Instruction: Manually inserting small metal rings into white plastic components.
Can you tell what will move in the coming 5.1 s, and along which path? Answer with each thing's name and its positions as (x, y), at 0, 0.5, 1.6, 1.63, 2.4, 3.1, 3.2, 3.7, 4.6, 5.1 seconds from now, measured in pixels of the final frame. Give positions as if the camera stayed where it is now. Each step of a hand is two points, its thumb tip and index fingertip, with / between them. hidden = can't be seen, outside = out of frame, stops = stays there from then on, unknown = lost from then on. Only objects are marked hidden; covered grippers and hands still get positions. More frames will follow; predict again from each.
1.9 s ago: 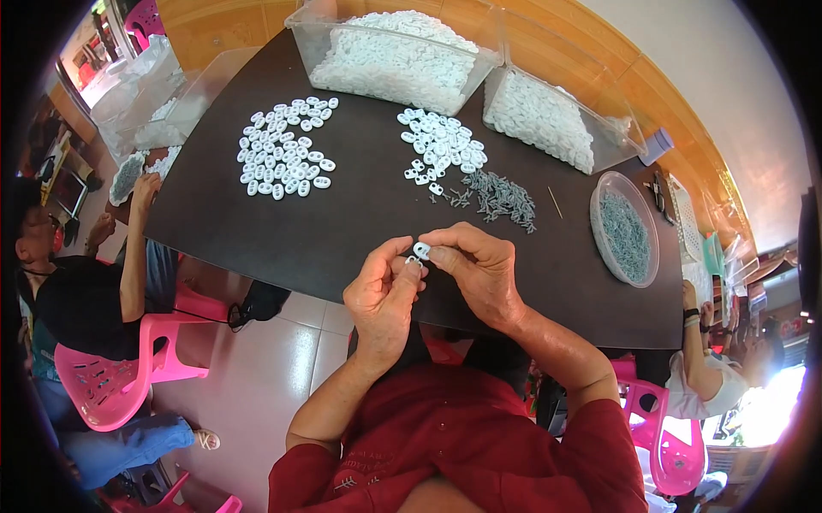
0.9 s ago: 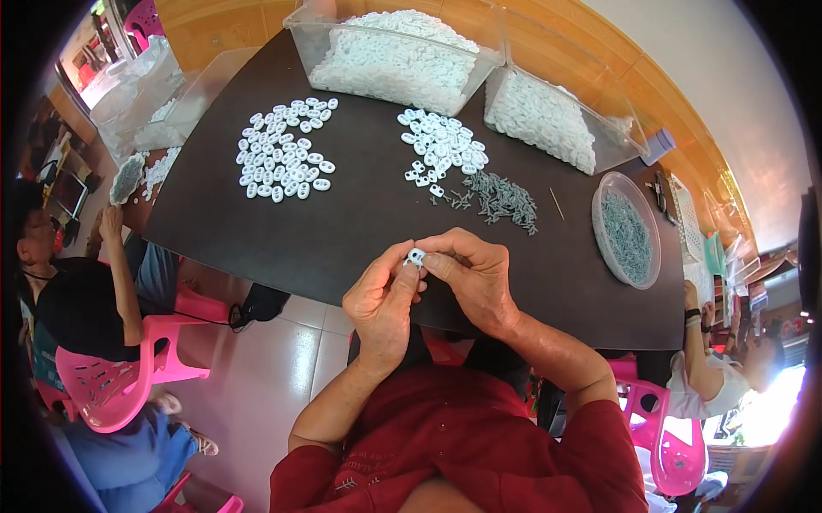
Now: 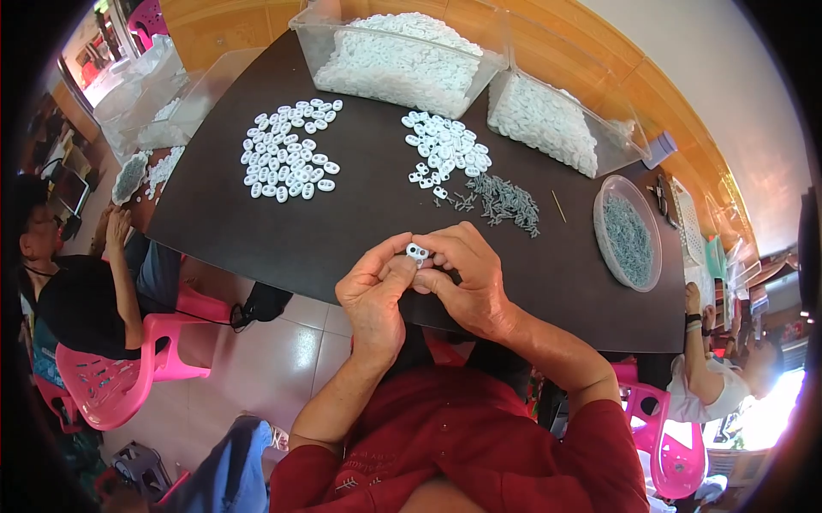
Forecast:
white oval two-hole plastic cap: (416, 251) (419, 255) (421, 257) (422, 257) (415, 265) (414, 266) (413, 268) (413, 277) (419, 296) (416, 288)
left hand: (406, 257)/(406, 235) (408, 259)/(411, 242) (412, 263)/(416, 244) (412, 263)/(416, 244) (400, 266)/(409, 253) (395, 273)/(405, 254) (394, 274)/(403, 255) (395, 283)/(402, 261) (406, 303)/(412, 286) (398, 287)/(408, 273)
right hand: (424, 272)/(420, 242) (426, 269)/(424, 244) (428, 274)/(428, 251) (429, 274)/(429, 250) (423, 274)/(423, 252) (418, 276)/(423, 250) (416, 279)/(423, 255) (411, 285)/(422, 265) (414, 299)/(422, 285) (411, 296)/(424, 272)

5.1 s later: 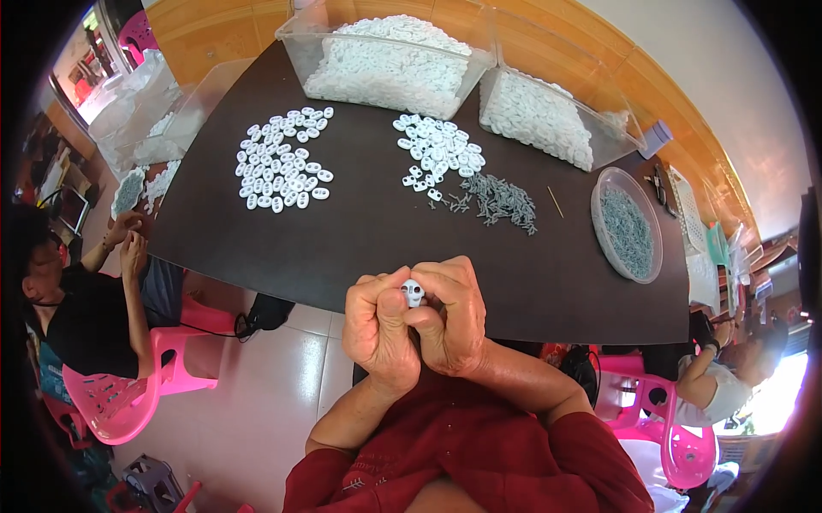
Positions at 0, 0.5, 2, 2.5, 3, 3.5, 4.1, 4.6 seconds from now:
white oval two-hole plastic cap: (412, 292) (408, 305) (409, 313) (414, 284) (517, 174) hidden hidden hidden
small white plastic base: (407, 181) (407, 181) (407, 181) (407, 181) (407, 181) (407, 181) (422, 203) (437, 226)
left hand: (393, 293)/(404, 278) (390, 327)/(400, 289) (396, 320)/(402, 301) (400, 287)/(409, 280) (404, 263)/(400, 238) (401, 226)/(402, 211) (403, 186)/(402, 180) (434, 211)/(429, 204)
right hand: (407, 301)/(419, 276) (409, 312)/(418, 288) (400, 321)/(415, 298) (407, 285)/(421, 273) (526, 176)/(528, 165) (555, 96)/(556, 84) (488, 195)/(486, 189) (449, 231)/(445, 213)

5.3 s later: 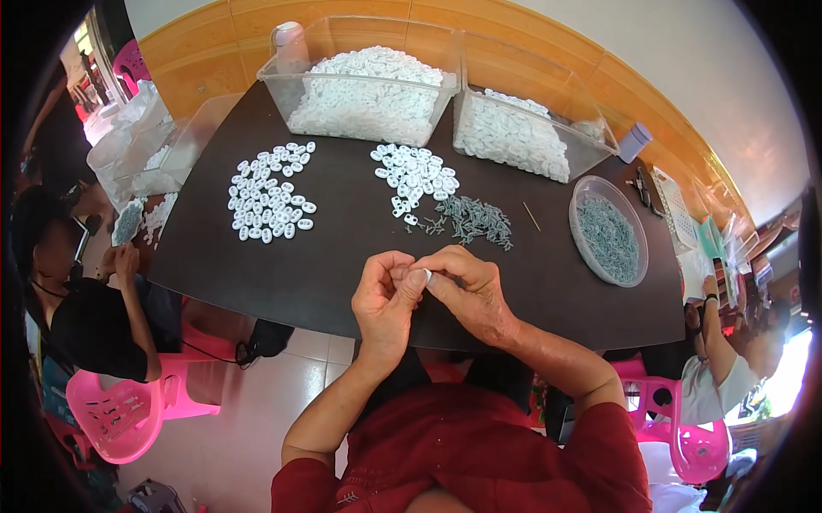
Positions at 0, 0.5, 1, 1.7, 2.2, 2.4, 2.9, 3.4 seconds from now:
small white plastic base: (426, 276) (420, 268) (413, 270) (402, 274) (402, 274) (402, 274) (402, 273) hidden
left hand: (420, 272)/(412, 261) (415, 272)/(417, 265) (399, 266)/(399, 266) stops
right hand: (429, 278)/(417, 269) (427, 275)/(423, 276) (459, 235)/(455, 228) (444, 233)/(431, 228) (430, 233)/(426, 229) (431, 235)/(428, 231) (429, 231)/(425, 228) (424, 237)/(422, 233)

